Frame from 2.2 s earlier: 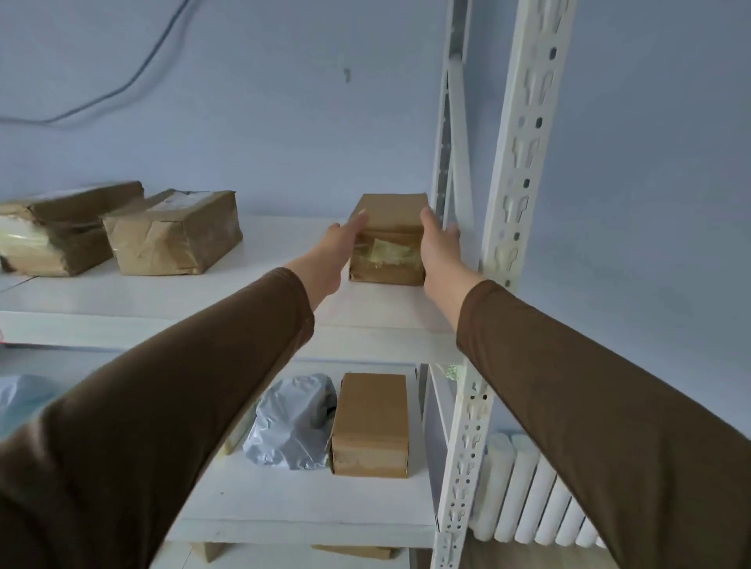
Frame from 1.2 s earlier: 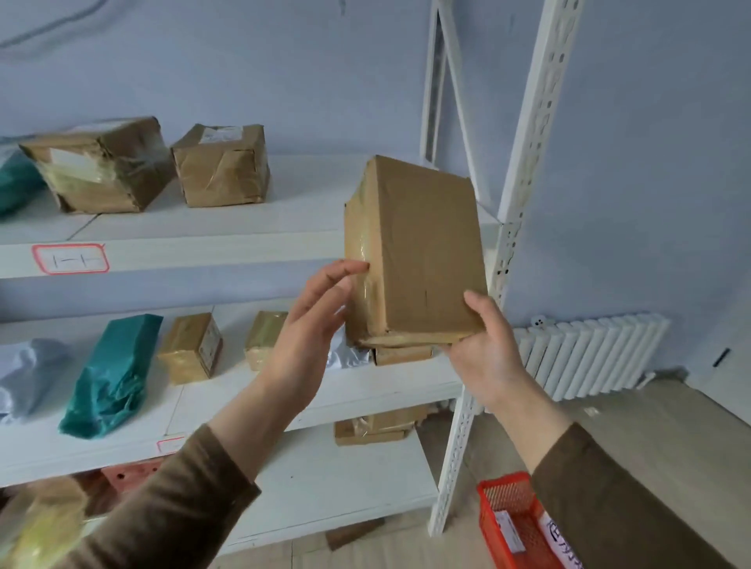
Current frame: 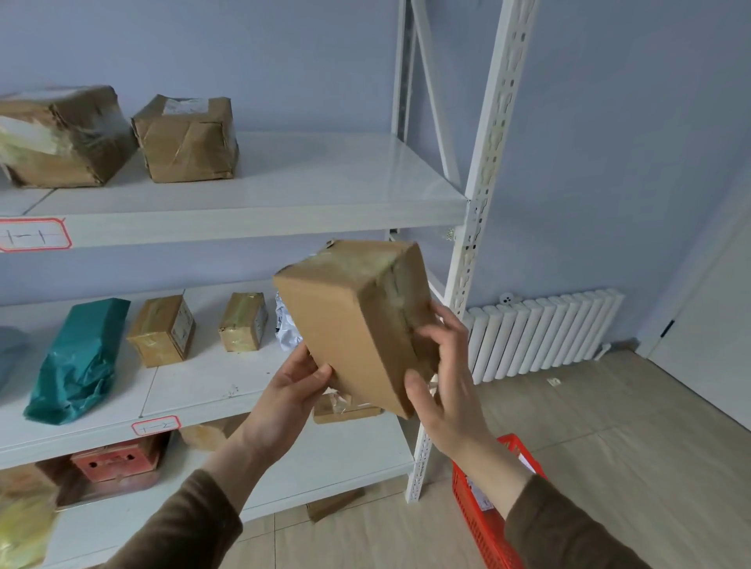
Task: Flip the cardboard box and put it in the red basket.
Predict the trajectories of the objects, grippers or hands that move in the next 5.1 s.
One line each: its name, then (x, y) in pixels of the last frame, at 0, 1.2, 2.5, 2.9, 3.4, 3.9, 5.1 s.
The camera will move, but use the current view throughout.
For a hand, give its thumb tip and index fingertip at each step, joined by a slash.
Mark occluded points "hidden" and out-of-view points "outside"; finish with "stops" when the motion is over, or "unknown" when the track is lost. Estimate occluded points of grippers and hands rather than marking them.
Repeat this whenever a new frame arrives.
brown cardboard box with yellow tape and handwritten label: (358, 323) (370, 351) (597, 431) (566, 449) (536, 487) (511, 489) (508, 496)
left hand: (328, 369)/(340, 341) (321, 371)/(349, 363) (581, 438)/(579, 438) (564, 459)/(549, 473) (539, 504)/(537, 513) (514, 507)/(513, 511) (523, 404)/(522, 403)
right hand: (408, 363)/(414, 330) (415, 357)/(396, 356) (625, 437)/(609, 444) (585, 460)/(583, 467) (554, 495)/(541, 508) (524, 500)/(516, 505) (535, 398)/(533, 399)

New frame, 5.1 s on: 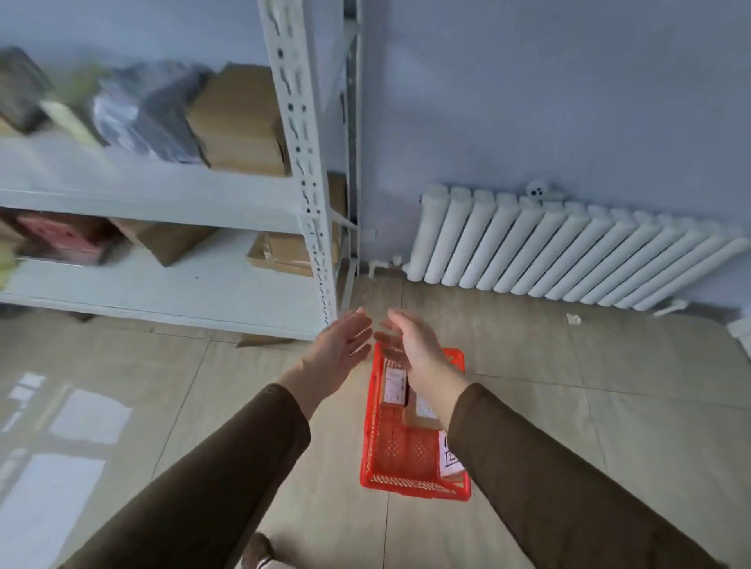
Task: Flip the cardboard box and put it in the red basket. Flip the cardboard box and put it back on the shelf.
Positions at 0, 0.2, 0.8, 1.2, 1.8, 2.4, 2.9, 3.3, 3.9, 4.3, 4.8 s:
larger brown cardboard box with red-logo label: (241, 120) (241, 120) (241, 120) (250, 114) (256, 121) (96, 139) (76, 205) (76, 183) (40, 170) (28, 168) (139, 134)
left hand: (365, 316)/(370, 314) (262, 250)/(276, 249) (50, 125)/(88, 125) (150, 89)/(156, 93) (155, 93)/(168, 102) outside outside outside outside outside (31, 148)/(66, 129)
right hand: (388, 314)/(384, 315) (295, 250)/(292, 250) (126, 105)/(171, 109) (219, 87)/(270, 96) (221, 105)/(251, 108) outside/(48, 135) outside/(21, 197) outside/(44, 213) outside outside (33, 142)/(104, 139)

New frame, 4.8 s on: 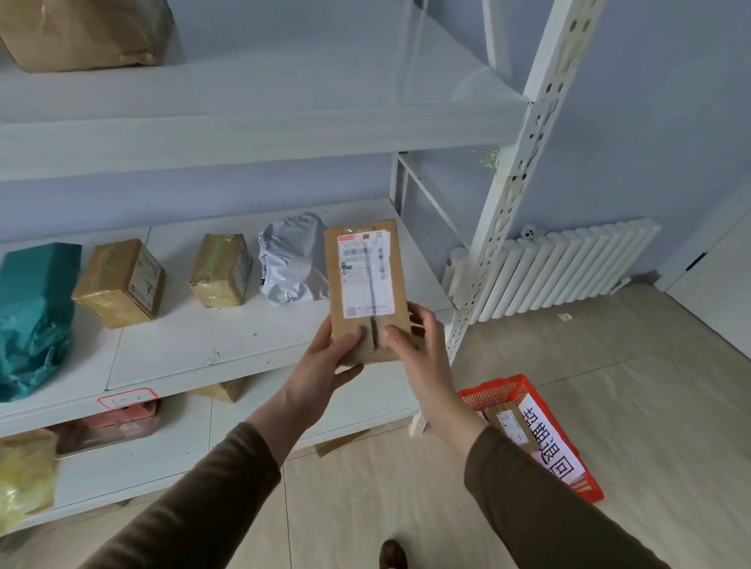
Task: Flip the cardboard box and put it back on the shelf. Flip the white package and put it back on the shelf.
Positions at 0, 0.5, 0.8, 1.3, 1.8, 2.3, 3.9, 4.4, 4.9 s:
larger brown cardboard box with red-logo label: (367, 290) (393, 240) stops
white plastic mailer package: (292, 258) (292, 258) (292, 258) (299, 250) (295, 288) (324, 333) (385, 375) (361, 351) (310, 285)
left hand: (359, 331)/(358, 307) (384, 255)/(384, 234) (389, 247)/(379, 233) (286, 243)/(265, 227) (280, 282)/(281, 288) (288, 331)/(297, 357) (368, 404)/(355, 356) (340, 377)/(323, 351) (301, 292)/(300, 283)
right hand: (383, 327)/(400, 305) (418, 242)/(405, 231) (425, 231)/(422, 224) (315, 248)/(324, 227) (296, 274)/(302, 281) (337, 352)/(347, 329) (411, 371)/(390, 368) (377, 374)/(362, 366) (353, 299)/(347, 309)

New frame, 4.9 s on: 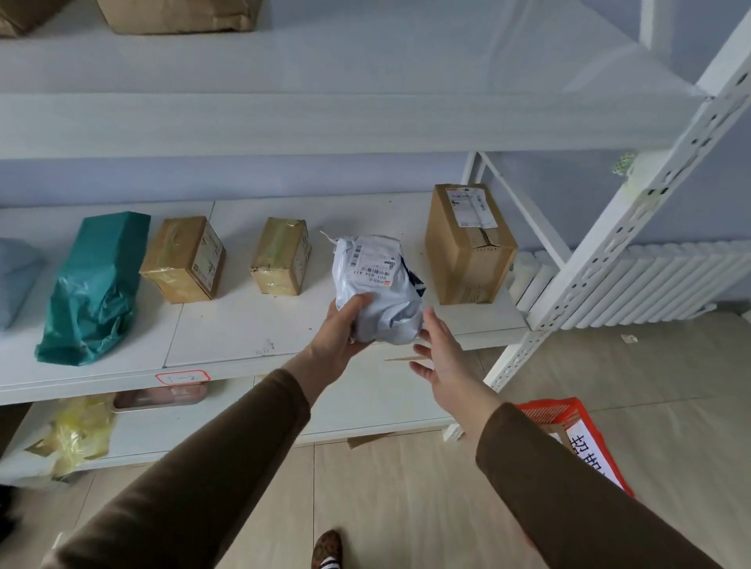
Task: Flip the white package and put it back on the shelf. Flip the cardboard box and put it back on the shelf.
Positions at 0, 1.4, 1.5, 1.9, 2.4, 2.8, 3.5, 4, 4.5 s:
white plastic mailer package: (378, 289) (380, 248) stops
small yellow-taped cardboard box marked 2668: (280, 256) (278, 253) (278, 253) (291, 274) (382, 384) (406, 410) (314, 406) (301, 358) (277, 277)
left hand: (369, 297)/(366, 285) (262, 254)/(252, 253) (263, 262)/(269, 265) (274, 303)/(265, 294) (317, 405)/(329, 372) (352, 463)/(350, 405) (300, 417)/(335, 400) (280, 373)/(288, 346) (270, 293)/(282, 283)
right hand: (424, 310)/(414, 318) (285, 265)/(288, 258) (276, 263)/(274, 258) (301, 282)/(317, 286) (437, 384)/(384, 385) (440, 455)/(434, 386) (340, 503)/(419, 373) (321, 389)/(329, 361) (297, 282)/(294, 290)

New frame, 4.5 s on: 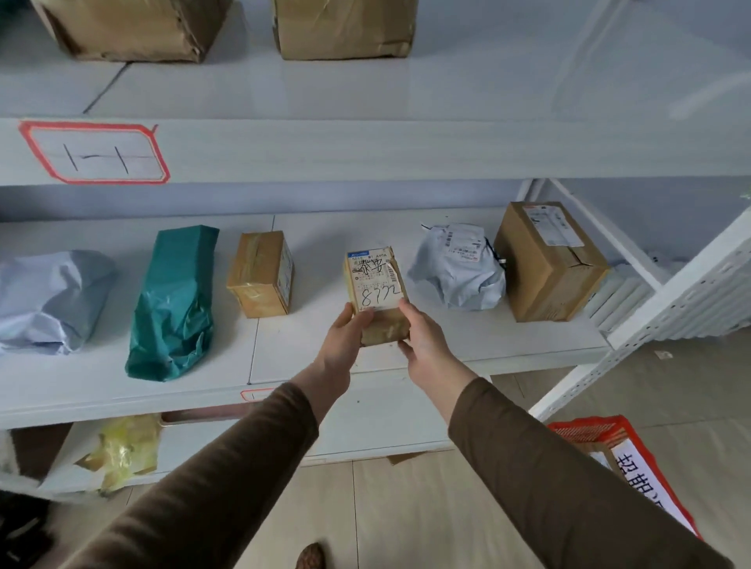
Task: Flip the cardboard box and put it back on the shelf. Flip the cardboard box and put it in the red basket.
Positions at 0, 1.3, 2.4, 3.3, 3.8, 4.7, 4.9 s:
small yellow-taped cardboard box marked 2668: (377, 294) (378, 267) stops
small brown cardboard box with large barcode label: (261, 273) (259, 272) (424, 396) (364, 377) (383, 383) (614, 437) (691, 481)
left hand: (373, 311)/(379, 301) (244, 279)/(254, 282) (417, 495)/(442, 443) (372, 441)/(345, 384) (365, 407)/(378, 387) (598, 475)/(577, 432) (677, 515)/(647, 470)
right hand: (397, 300)/(391, 308) (261, 282)/(266, 278) (494, 411)/(433, 389) (361, 487)/(383, 429) (449, 422)/(434, 385) (669, 492)/(644, 478) outside/(724, 525)

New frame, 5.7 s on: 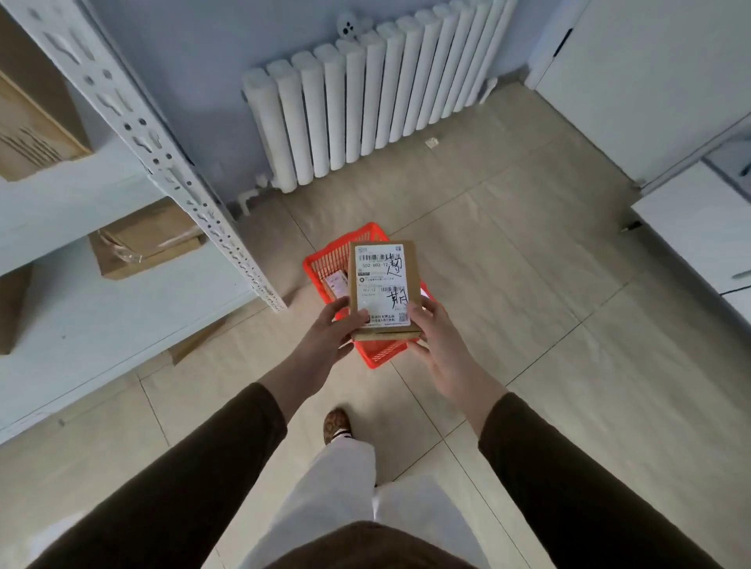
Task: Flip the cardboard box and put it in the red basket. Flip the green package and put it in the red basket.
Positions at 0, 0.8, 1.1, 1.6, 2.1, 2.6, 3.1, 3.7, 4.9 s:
small brown cardboard box with large barcode label: (385, 289) (394, 315) (379, 319) (365, 325) (365, 327) (368, 325) (368, 325) hidden hidden
left hand: (369, 316)/(358, 300) (391, 336)/(386, 333) (377, 337)/(372, 335) (370, 340)/(373, 337) (366, 341)/(369, 344) (371, 329)/(374, 328) (265, 313)/(265, 308) outside outside
right hand: (404, 307)/(409, 301) (405, 313)/(402, 314) (388, 319)/(387, 319) (376, 322)/(377, 321) (375, 327)/(375, 326) (381, 321)/(380, 321) (294, 282)/(284, 282) outside outside

